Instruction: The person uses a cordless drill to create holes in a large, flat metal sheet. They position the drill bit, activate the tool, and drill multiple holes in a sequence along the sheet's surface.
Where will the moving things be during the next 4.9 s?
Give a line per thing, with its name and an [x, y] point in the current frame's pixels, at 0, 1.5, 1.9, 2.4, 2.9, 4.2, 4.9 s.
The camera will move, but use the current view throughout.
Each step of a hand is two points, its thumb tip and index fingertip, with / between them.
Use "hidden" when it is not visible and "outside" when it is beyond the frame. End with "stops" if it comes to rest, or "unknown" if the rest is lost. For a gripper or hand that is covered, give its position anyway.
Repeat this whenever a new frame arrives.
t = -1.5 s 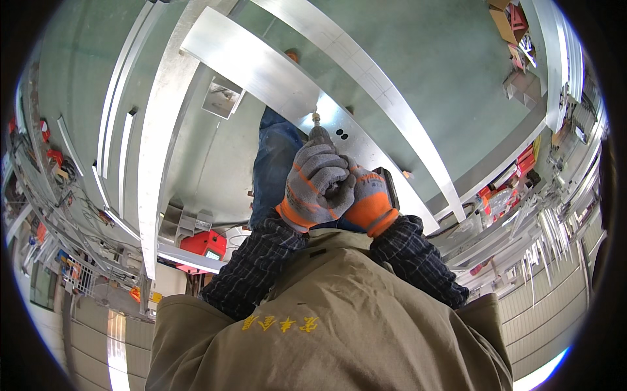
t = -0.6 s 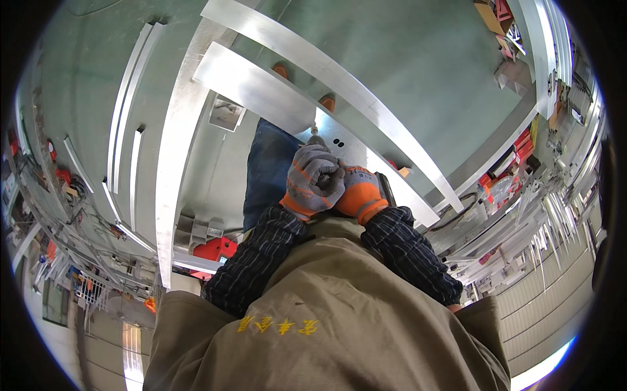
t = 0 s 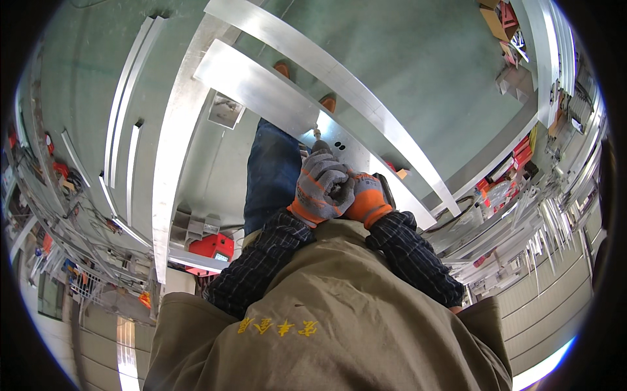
gray cordless drill: [330, 173] [335, 166] [339, 162] [337, 164] [337, 165] [343, 169] [344, 165]
left hand: [349, 179]/[343, 176] [346, 166]/[341, 161] [349, 158]/[344, 155] [348, 163]/[341, 158] [349, 161]/[342, 158] [352, 168]/[349, 164] [353, 157]/[346, 155]
right hand: [329, 199]/[339, 173] [336, 178]/[345, 162] [338, 177]/[346, 159] [337, 174]/[344, 154] [335, 176]/[344, 159] [333, 187]/[342, 174] [341, 176]/[348, 165]

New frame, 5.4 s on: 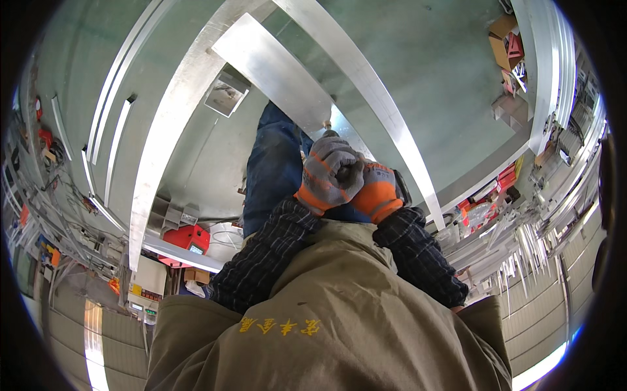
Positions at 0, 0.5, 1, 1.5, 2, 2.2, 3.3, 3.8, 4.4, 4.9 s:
gray cordless drill: [343, 166] [351, 168] [337, 168] [351, 173] [352, 171] [351, 171] [345, 160] [355, 174] [346, 168] [339, 164]
left hand: [358, 163]/[354, 160] [365, 166]/[360, 160] [353, 169]/[351, 165] [366, 174]/[363, 168] [365, 168]/[362, 163] [364, 168]/[361, 162] [358, 159]/[354, 154] [368, 172]/[365, 168] [367, 195]/[369, 183] [361, 189]/[360, 178]
right hand: [339, 178]/[348, 166] [339, 182]/[349, 168] [331, 187]/[340, 171] [338, 188]/[348, 170] [338, 186]/[348, 175] [339, 185]/[348, 173] [338, 176]/[349, 164] [346, 192]/[352, 175] [341, 195]/[344, 175] [333, 194]/[339, 169]

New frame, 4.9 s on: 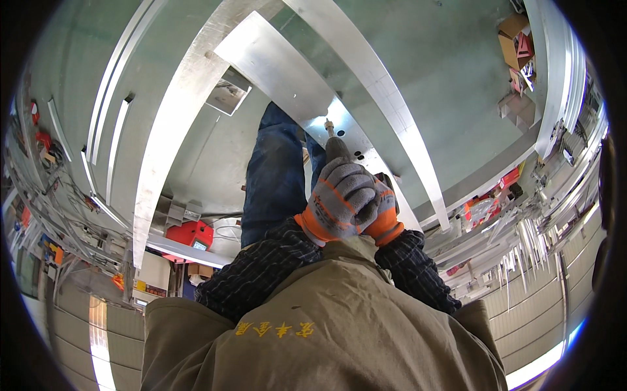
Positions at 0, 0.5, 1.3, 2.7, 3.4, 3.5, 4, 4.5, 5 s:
gray cordless drill: [350, 175] [348, 174] [340, 174] [374, 226] [376, 236] stops
wide rectangular aluminum tube with drilled holes: [325, 116] [325, 116] [325, 116] [334, 129] [317, 125] [321, 129] [325, 128] [314, 127] [319, 138]
left hand: [372, 203]/[372, 193] [371, 198]/[371, 189] [361, 178]/[357, 174] [330, 163]/[322, 151] [349, 139]/[326, 131] [347, 149]/[328, 137] [341, 143]/[343, 135] [322, 158]/[323, 156] [320, 167]/[325, 169]
right hand: [342, 203]/[348, 177] [342, 201]/[347, 178] [335, 199]/[344, 176] [367, 235]/[376, 220] [368, 246]/[374, 232] [369, 246]/[374, 232] [370, 246]/[376, 232] [368, 253]/[376, 236] [369, 252]/[378, 235]

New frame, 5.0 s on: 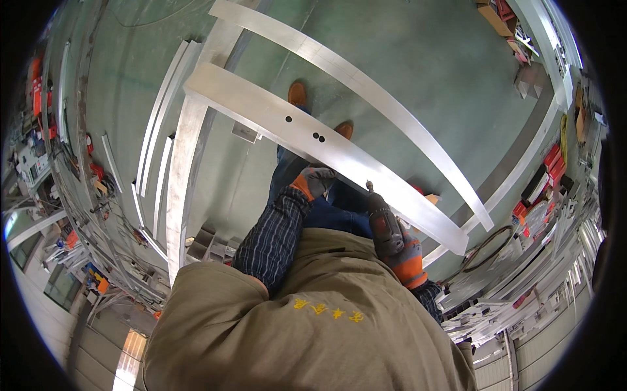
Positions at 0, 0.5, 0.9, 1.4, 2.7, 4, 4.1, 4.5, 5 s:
gray cordless drill: [385, 227] [382, 226] [380, 226] [384, 226] [342, 189] [341, 186] [340, 184] [340, 183] [333, 190]
wide rectangular aluminum tube with drilled holes: [320, 143] [326, 124] [327, 124] [333, 122] [321, 127] stops
left hand: [327, 171]/[331, 172] [355, 141]/[341, 128] [355, 127]/[324, 143] [347, 141]/[342, 126] [355, 208]/[349, 176] [356, 194]/[353, 174] [355, 189]/[352, 175] [355, 185]/[353, 171] [350, 198]/[343, 180]
right hand: [377, 242]/[385, 221] [375, 242]/[383, 221] [373, 240]/[380, 222] [376, 241]/[383, 220] [337, 211]/[352, 188] [336, 207]/[350, 188] [336, 206]/[351, 187] [337, 203]/[353, 187] [328, 211]/[342, 186]

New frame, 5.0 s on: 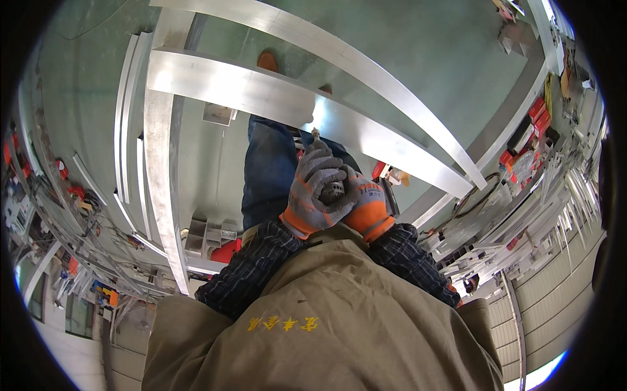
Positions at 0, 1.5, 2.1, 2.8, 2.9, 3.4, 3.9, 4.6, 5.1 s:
gray cordless drill: [331, 179] [322, 176] [319, 174] [307, 170] [306, 171] [314, 179] [314, 177] [329, 168] [333, 168]
left hand: [352, 189]/[344, 174] [342, 187]/[334, 174] [340, 185]/[333, 170] [324, 180]/[318, 165] [324, 182]/[319, 166] [333, 191]/[326, 174] [333, 186]/[327, 170] [347, 168]/[337, 157] [352, 167]/[344, 155]
right hand: [327, 198]/[338, 169] [325, 193]/[332, 169] [321, 193]/[329, 169] [313, 192]/[322, 179] [314, 192]/[323, 178] [318, 197]/[327, 181] [320, 190]/[330, 175] [339, 190]/[344, 159] [334, 191]/[343, 159]

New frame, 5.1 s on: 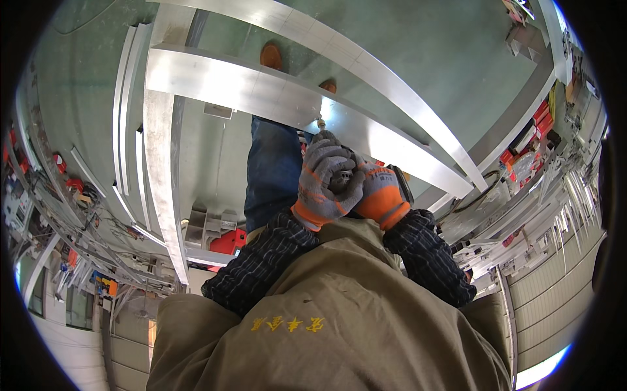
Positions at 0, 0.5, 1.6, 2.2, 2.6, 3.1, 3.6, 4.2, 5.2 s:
left hand: [359, 173]/[352, 163] [359, 173]/[352, 163] [365, 179]/[358, 170] [365, 173]/[357, 165] [356, 164]/[347, 155] [363, 165]/[354, 158] [357, 160]/[347, 152] [359, 167]/[348, 158] [363, 164]/[353, 157]
right hand: [338, 193]/[349, 161] [338, 194]/[347, 164] [340, 197]/[347, 167] [339, 196]/[351, 170] [339, 186]/[352, 161] [345, 183]/[356, 160] [348, 179]/[356, 155] [344, 180]/[354, 160] [351, 177]/[358, 154]

